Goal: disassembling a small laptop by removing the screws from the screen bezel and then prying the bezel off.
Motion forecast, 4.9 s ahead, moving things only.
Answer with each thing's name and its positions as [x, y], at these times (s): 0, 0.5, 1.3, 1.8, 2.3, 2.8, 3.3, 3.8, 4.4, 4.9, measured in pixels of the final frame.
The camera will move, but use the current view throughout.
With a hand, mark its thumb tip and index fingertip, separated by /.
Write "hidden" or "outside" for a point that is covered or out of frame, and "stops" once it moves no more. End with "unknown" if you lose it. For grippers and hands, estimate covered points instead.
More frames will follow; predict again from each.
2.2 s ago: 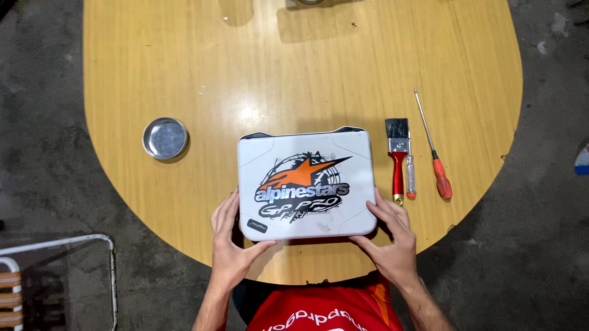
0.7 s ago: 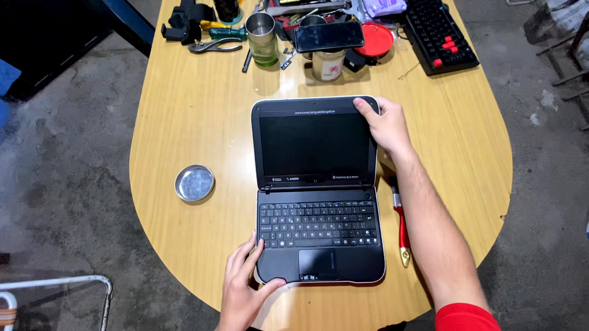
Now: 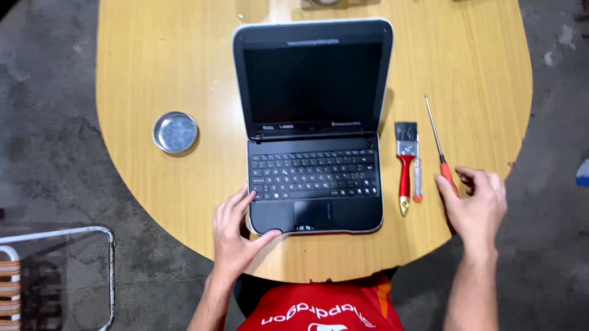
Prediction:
long orange-handled screwdriver: [442, 157] [431, 173] [333, 175] [334, 174] [351, 182] [431, 191] [421, 175] [411, 173] [397, 173] [388, 176]
left hand: [281, 232]/[254, 192] [273, 209]/[256, 182] [279, 177]/[279, 173] [276, 172]/[278, 166] [292, 176]/[294, 168] [370, 168]/[365, 157] [382, 182]/[386, 147] [377, 181]/[382, 144] [369, 179]/[376, 141] [370, 172]/[379, 140]
right hand: [441, 178]/[459, 170] [443, 189]/[452, 183] [362, 180]/[373, 161] [362, 179]/[373, 162] [375, 193]/[394, 174] [457, 219]/[513, 240] [444, 200]/[489, 224] [432, 199]/[477, 223] [418, 218]/[437, 223] [408, 234]/[404, 231]

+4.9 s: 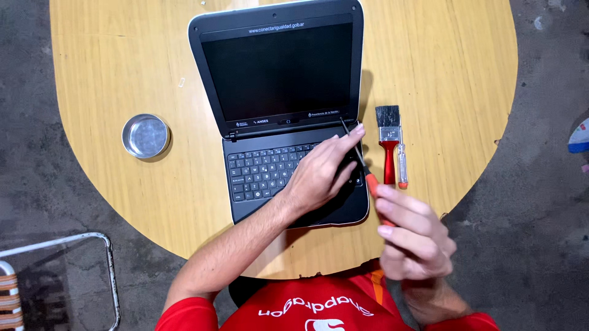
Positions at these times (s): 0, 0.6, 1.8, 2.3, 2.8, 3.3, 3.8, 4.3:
long orange-handled screwdriver: [366, 170] [361, 175] [364, 169] [416, 147] [408, 134] [361, 139] [304, 132] [275, 140]
tiny screw: hidden hidden hidden [345, 131] [321, 170] [275, 182] hidden hidden
left hand: [352, 164]/[357, 131] [353, 149]/[348, 151] [350, 142]/[347, 139] [318, 140]/[321, 134] [319, 185]/[319, 169] [276, 185]/[276, 177] [187, 181]/[182, 175] [145, 151]/[144, 146]
right hand: [388, 230]/[384, 228] [343, 157]/[350, 155] [346, 154]/[356, 155] [402, 140]/[386, 144] [402, 141]/[398, 136] [359, 146]/[354, 140] [291, 148]/[289, 143] [266, 154]/[261, 154]

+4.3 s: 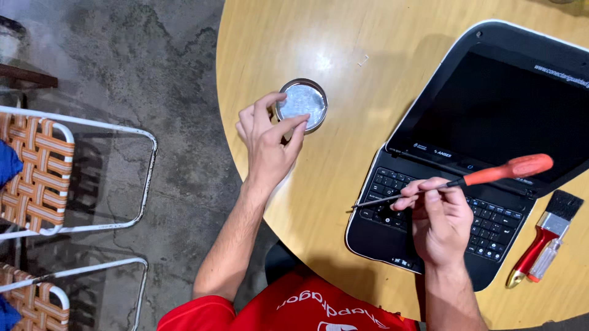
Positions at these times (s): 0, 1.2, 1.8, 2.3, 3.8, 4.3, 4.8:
long orange-handled screwdriver: [456, 183] [482, 258] [410, 257] [410, 241] [419, 242] [397, 233] [403, 234]
left hand: [305, 124]/[308, 119] [348, 188]/[339, 169] [420, 325]/[423, 315] [420, 309]/[423, 297] [435, 258]/[433, 265] [404, 212]/[410, 220] [415, 216]/[418, 225]
right hand: [434, 190]/[425, 186] [461, 243]/[459, 230] [410, 230]/[399, 226] [406, 212]/[397, 212] [409, 210]/[415, 209] [407, 215]/[402, 202] [398, 215]/[401, 200]

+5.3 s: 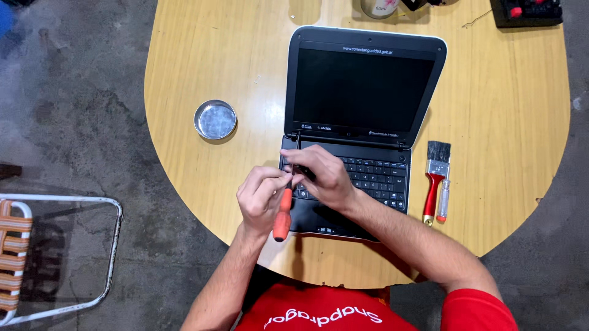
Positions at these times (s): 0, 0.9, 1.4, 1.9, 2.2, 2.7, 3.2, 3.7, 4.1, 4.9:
long orange-handled screwdriver: [290, 185] [277, 185] [277, 185] [308, 202] [345, 178] [356, 158] [354, 159] [346, 150] stops
tiny screw: hidden hidden hidden [287, 133] [270, 144] [271, 151] [277, 156] [225, 131] [210, 129] hidden
left hand: [294, 176]/[294, 178] [288, 170]/[284, 173] [283, 174]/[284, 173] [302, 185]/[301, 186] [272, 163]/[265, 154] [271, 154]/[272, 149] [273, 157]/[275, 151] [227, 137]/[225, 131] [208, 130]/[206, 126] [215, 130]/[216, 132]
right hand: [290, 171]/[285, 160] [282, 169]/[280, 163] [287, 164]/[282, 155] [292, 187]/[294, 172] [307, 162]/[310, 166] [315, 148]/[315, 154] [315, 150]/[313, 157] [316, 147]/[313, 149] stops

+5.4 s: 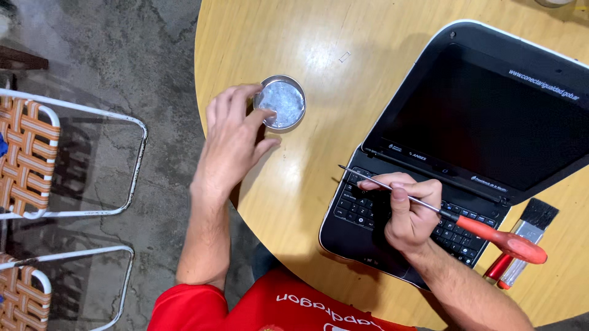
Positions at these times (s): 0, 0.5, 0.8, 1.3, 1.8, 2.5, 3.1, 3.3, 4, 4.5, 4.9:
long orange-handled screwdriver: [445, 214] [438, 226] [445, 262] outside outside outside outside outside outside outside outside
left hand: [277, 140]/[272, 117] [281, 141]/[278, 121] [363, 219]/[372, 189] outside outside outside outside outside outside outside outside
right hand: [399, 190]/[396, 190] [392, 196]/[388, 194] [392, 221]/[399, 213] outside outside outside outside outside outside outside outside

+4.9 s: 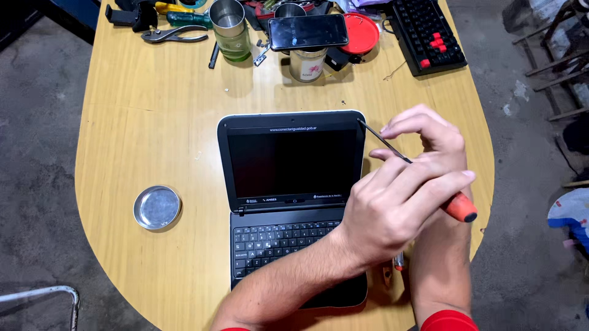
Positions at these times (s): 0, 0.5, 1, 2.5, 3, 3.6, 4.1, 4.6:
long orange-handled screwdriver: [410, 163] [413, 159] [416, 164] [426, 154] [426, 148] [454, 156] [377, 214] [363, 219]
tiny screw: [358, 119] [358, 119] [358, 119] [358, 119] [358, 119] [324, 163] [279, 224] [245, 241]
left hand: [449, 185]/[467, 175] [438, 183]/[461, 171] [464, 209]/[495, 179] [463, 216]/[489, 172] [460, 209]/[483, 166] [326, 221]/[324, 208] [268, 245]/[265, 237] [224, 261]/[221, 261]
right hand: [369, 153]/[385, 137] [398, 143]/[404, 147] [399, 156]/[394, 151] [401, 157]/[402, 144] [431, 147]/[426, 135] [424, 156]/[440, 150] [363, 212]/[374, 204] [343, 224]/[353, 215]

